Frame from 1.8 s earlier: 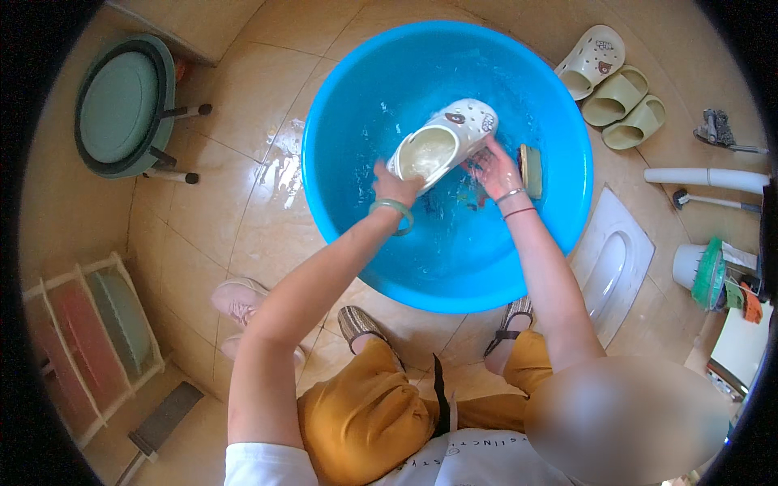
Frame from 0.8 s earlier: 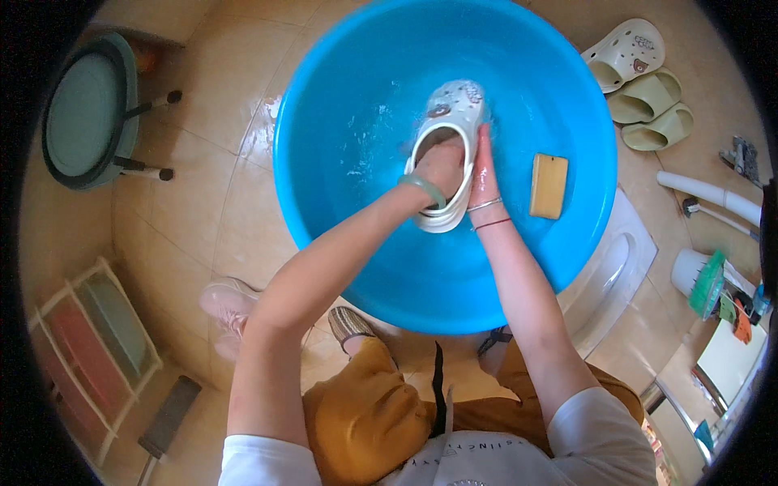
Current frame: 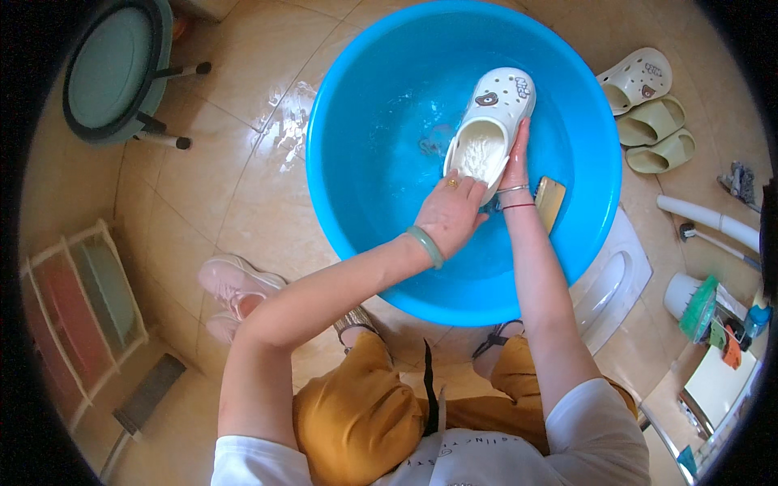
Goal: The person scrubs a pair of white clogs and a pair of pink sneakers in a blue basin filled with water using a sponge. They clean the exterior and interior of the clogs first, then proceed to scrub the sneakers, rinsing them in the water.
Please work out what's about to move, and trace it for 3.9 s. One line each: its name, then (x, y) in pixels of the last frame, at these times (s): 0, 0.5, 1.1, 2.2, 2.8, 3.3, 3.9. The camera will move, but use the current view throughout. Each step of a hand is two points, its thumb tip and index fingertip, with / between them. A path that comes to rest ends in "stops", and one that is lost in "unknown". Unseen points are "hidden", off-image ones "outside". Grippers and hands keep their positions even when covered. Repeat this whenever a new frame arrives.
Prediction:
white clog with bear charm: (490, 131) (469, 160) (464, 137) (618, 93) (732, 147) (647, 78) (683, 35)
left hand: (478, 206)/(481, 184) (461, 134)/(432, 122) (465, 120)/(429, 106) (562, 128)/outside unknown
right hand: (524, 120)/(490, 108) (491, 135)/(483, 141) (498, 112)/(476, 109) (650, 132)/(628, 38) (692, 169)/(703, 76) (632, 135)/(647, 56) (680, 63)/(688, 38)

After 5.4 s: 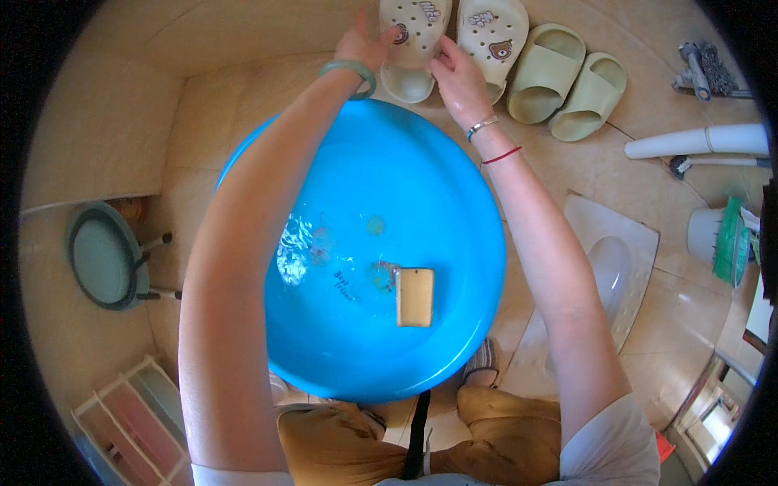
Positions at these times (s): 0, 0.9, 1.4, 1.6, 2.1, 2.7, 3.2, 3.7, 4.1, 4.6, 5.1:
pink sneaker: (276, 388) (276, 388) (276, 388) (261, 375) (235, 368) (236, 340) (267, 301) (283, 299) stops
wooden scrub brush with red bristles: (415, 298) (415, 298) (415, 298) (415, 298) (415, 298) (415, 298) (415, 298) (415, 298) (397, 258) (356, 229) (272, 328)
left hand: (389, 31)/(356, 12) (235, 358)/(245, 338) (263, 388)/(271, 382) (261, 382)/(269, 376) (239, 390)/(244, 382) (227, 386)/(236, 362) (251, 339)/(263, 299) (248, 318)/(268, 292) (250, 320)/(272, 294) (252, 317)/(278, 290) (250, 318)/(273, 286)
right hand: (431, 57)/(439, 39) (238, 332)/(241, 333) (260, 368)/(267, 367) (262, 365)/(269, 363) (237, 358)/(243, 355) (196, 297)/(217, 275) (266, 278)/(255, 246) (380, 272)/(402, 216) (404, 268)/(390, 230) (380, 204)/(375, 193) (307, 309)/(299, 256)

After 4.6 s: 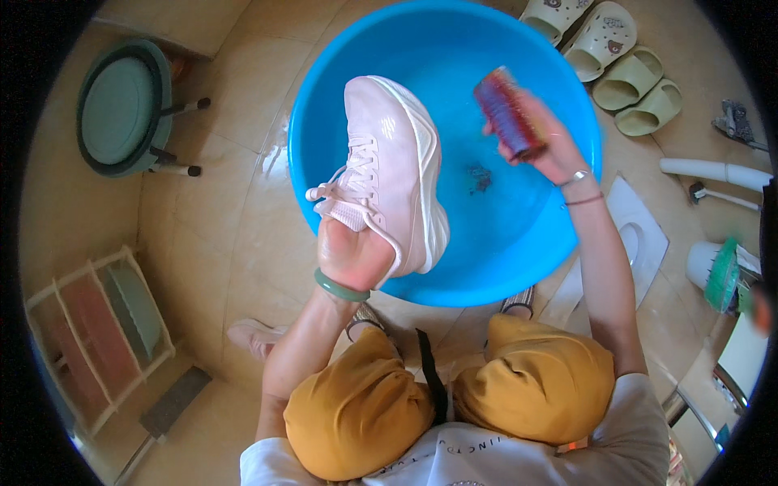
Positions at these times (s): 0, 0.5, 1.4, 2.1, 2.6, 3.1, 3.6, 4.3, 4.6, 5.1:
pink sneaker: (388, 180) (393, 172) (392, 178) (412, 175) (412, 188) (430, 192) (434, 234) (407, 195) (397, 195) (399, 194)
wooden scrub brush with red bristles: (509, 115) (461, 157) (458, 166) (491, 49) (483, 58) (538, 72) (462, 93) (497, 182) (485, 160) (486, 168)
left hand: (335, 182)/(379, 158) (343, 178)/(385, 148) (344, 176)/(388, 150) (348, 146)/(413, 132) (359, 159)/(416, 147) (372, 154)/(434, 138) (389, 206)/(420, 197) (363, 178)/(412, 156) (350, 178)/(399, 158) (356, 177)/(403, 160)
right hand: (516, 110)/(495, 103) (443, 172)/(463, 113) (443, 176)/(459, 121) (446, 73)/(469, 29) (444, 78)/(466, 39) (474, 74)/(503, 32) (439, 102)/(445, 76) (458, 183)/(494, 126) (449, 166)/(479, 113) (448, 174)/(477, 124)

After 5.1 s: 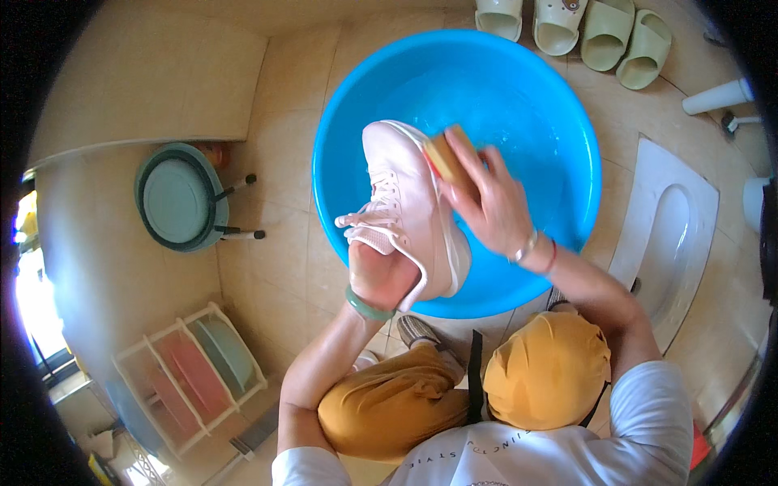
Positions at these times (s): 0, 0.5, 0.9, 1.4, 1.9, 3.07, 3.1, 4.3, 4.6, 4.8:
pink sneaker: (408, 210) (435, 209) (412, 211) (416, 217) (428, 216) (414, 251) (414, 252) (411, 263) stops
wooden scrub brush with red bristles: (452, 166) (471, 132) (486, 171) (459, 147) (465, 136) (487, 194) (484, 196) (435, 218) (495, 212) (436, 215)
left hand: (371, 205)/(408, 182) (382, 217)/(420, 199) (370, 217)/(406, 196) (378, 227)/(415, 203) (408, 258)/(419, 231) (422, 291)/(433, 271) (427, 288)/(438, 267) (435, 288)/(447, 260) (426, 293)/(439, 265) (434, 292)/(448, 261)
right hand: (442, 183)/(452, 133) (456, 143)/(460, 125) (477, 184)/(490, 135) (454, 164)/(463, 114) (465, 123)/(452, 99) (493, 224)/(470, 188) (487, 226)/(464, 191) (451, 244)/(426, 213) (495, 238)/(473, 206) (450, 238)/(425, 211)

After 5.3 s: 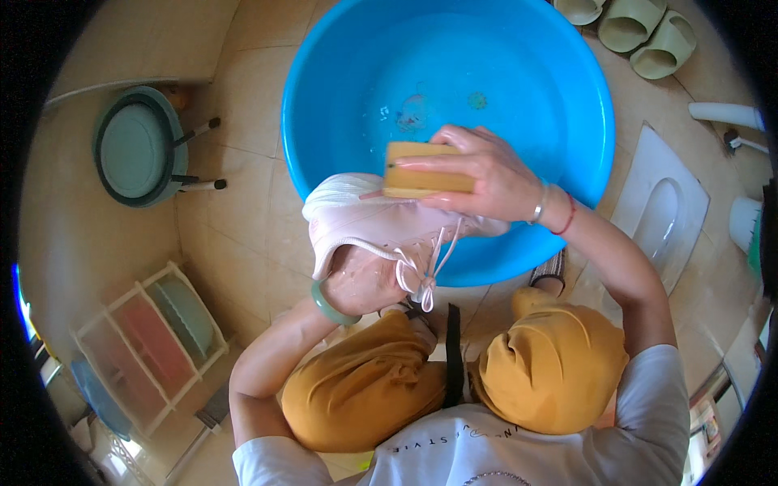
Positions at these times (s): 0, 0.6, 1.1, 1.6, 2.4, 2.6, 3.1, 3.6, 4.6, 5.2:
pink sneaker: (394, 224) (367, 215) (368, 242) (377, 235) (390, 229) (384, 226) (362, 215) (412, 238) (417, 227) (443, 224)
wooden scrub brush with red bristles: (429, 170) (479, 144) (399, 162) (464, 133) (438, 177) (496, 184) (504, 177) (463, 179) (468, 115) (419, 122)
left hand: (422, 263)/(442, 226) (378, 260)/(391, 224) (379, 282)/(398, 246) (384, 278)/(402, 249) (419, 268)/(438, 233) (410, 265)/(424, 228) (379, 253)/(370, 216) (380, 226)/(395, 215) (417, 232)/(399, 191) (447, 231)/(429, 172)
right hand: (442, 199)/(418, 161) (490, 140)/(476, 123) (406, 174)/(409, 122) (451, 144)/(455, 124) (448, 206)/(423, 179) (488, 210)/(471, 177) (498, 191)/(484, 162) (483, 155)/(446, 159) (465, 101)/(454, 97) (409, 148)/(407, 97)

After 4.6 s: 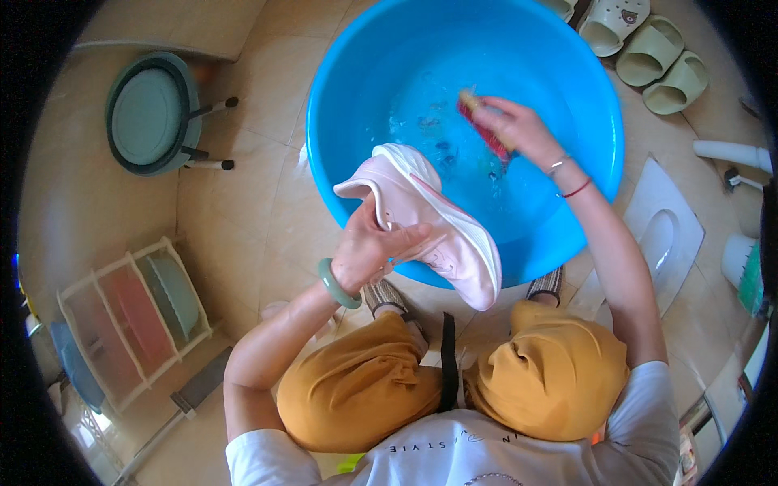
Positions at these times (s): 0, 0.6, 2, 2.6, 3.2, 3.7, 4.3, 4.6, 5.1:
pink sneaker: (428, 224) (455, 223) (439, 217) (450, 225) (411, 182) (431, 169) (402, 139) (389, 123) (392, 133)
wooden scrub brush with red bristles: (486, 124) (443, 121) (482, 143) (451, 120) (476, 111) (510, 105) (478, 84) (517, 157) (483, 134)
left hand: (429, 228)/(413, 188) (459, 230)/(446, 172) (439, 234)/(426, 170) (448, 234)/(437, 173) (423, 253)/(413, 206) (350, 118)/(428, 122) (471, 212)/(456, 181) (455, 188)/(441, 159) (442, 193)/(422, 161)
right hand: (486, 109)/(474, 106) (431, 145)/(436, 97) (468, 138)/(469, 124) (439, 145)/(444, 104) (476, 94)/(448, 64) (520, 107)/(491, 44) (472, 120)/(471, 65) (497, 188)/(509, 119) (476, 141)/(475, 124)

